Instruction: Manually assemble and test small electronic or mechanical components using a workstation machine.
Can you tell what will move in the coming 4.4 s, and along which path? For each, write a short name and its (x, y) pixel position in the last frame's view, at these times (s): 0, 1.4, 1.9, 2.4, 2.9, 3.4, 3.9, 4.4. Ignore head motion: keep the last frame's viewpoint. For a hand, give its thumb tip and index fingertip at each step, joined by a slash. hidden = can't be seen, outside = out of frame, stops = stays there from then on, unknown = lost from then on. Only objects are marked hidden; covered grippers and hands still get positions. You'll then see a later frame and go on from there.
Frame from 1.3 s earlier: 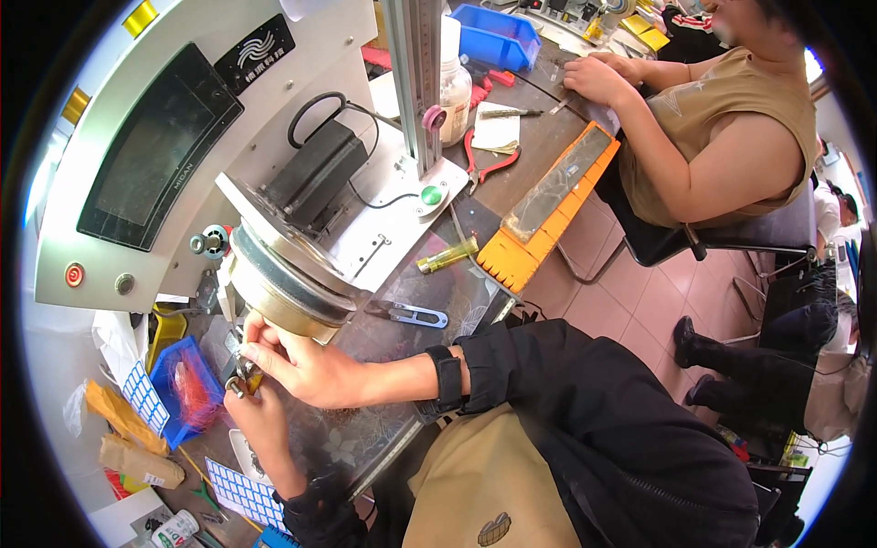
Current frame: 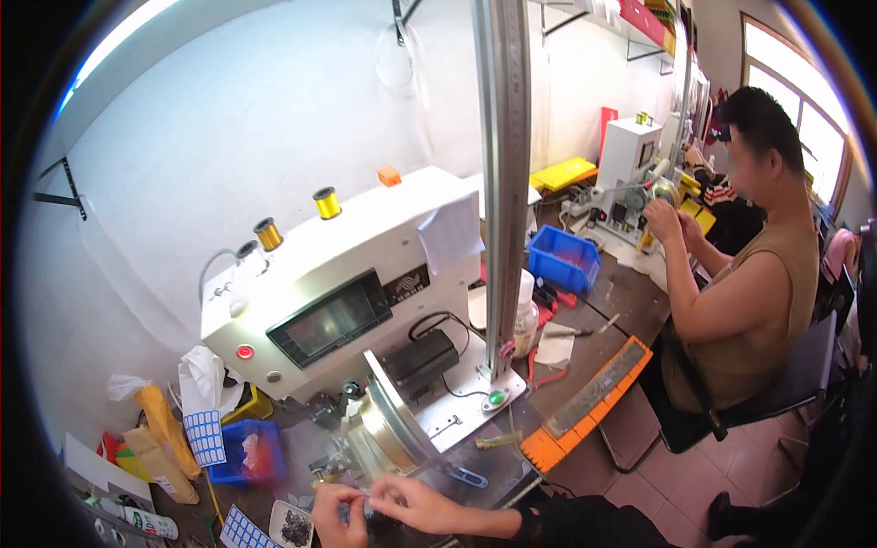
white squeeze glue bottle: (525, 288) (572, 281) (470, 439) (392, 453) (402, 453) (395, 463) stops
left hand: (363, 498)/(357, 498) (359, 493)/(360, 490) (361, 494)/(359, 490) (364, 498)/(358, 494) (377, 493)/(366, 488) stops
right hand: (372, 507)/(374, 502) (569, 286)/(578, 274) (464, 463)/(463, 419) (386, 474)/(382, 423) (375, 475)/(386, 411) (381, 490)/(377, 424) stops

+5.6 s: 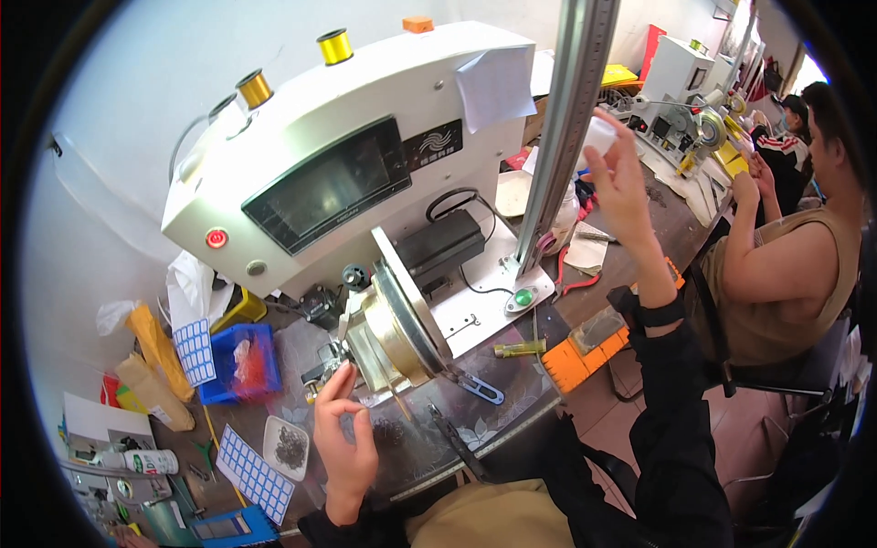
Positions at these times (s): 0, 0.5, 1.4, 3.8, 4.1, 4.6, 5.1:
long black utility knife: (458, 443) (458, 443) (478, 412) (409, 471) (414, 467) (449, 462) (479, 443)
left hand: (358, 409)/(359, 405) (360, 410)/(360, 406) (377, 405)/(370, 402) (380, 406)/(373, 404) (389, 406)/(376, 402) (384, 407)/(374, 406) (393, 411)/(378, 406)
right hand: (587, 149)/(597, 112) (547, 303)/(538, 285) (467, 415)/(460, 407) (381, 466)/(391, 437) (380, 456)/(391, 430) (424, 470)/(417, 438) (458, 436)/(448, 424)

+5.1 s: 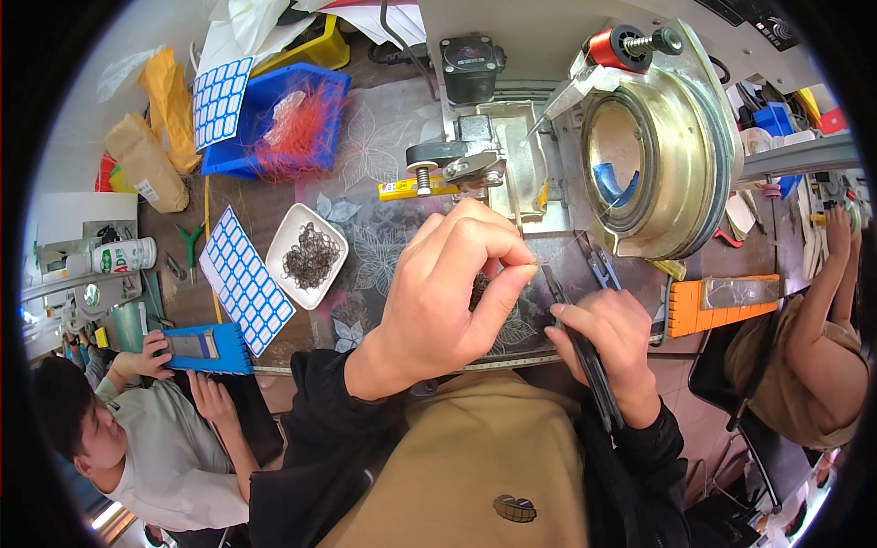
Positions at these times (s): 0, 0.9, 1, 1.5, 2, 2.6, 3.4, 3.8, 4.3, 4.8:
long black utility knife: (585, 353) (554, 315) stops
small fishhook with thin line: (537, 266) (535, 259) (536, 259) (535, 249) (501, 172) hidden hidden hidden hidden hidden
left hand: (523, 269)/(516, 255) (515, 256)/(514, 249) (521, 257)/(518, 250) (521, 252)/(519, 244) (470, 175)/(479, 161) (508, 156)/(527, 128) (513, 152)/(524, 131) (518, 148)/(526, 142) (512, 184)/(532, 185) (605, 278)/(620, 287)
right hand: (552, 327)/(559, 310) (569, 309)/(549, 280) (569, 309)/(549, 280) (569, 309)/(548, 282) (621, 311)/(630, 285) (610, 184)/(604, 150) (599, 173)/(594, 145) (640, 185)/(657, 181) (837, 403)/(833, 386) (809, 462)/(807, 457)

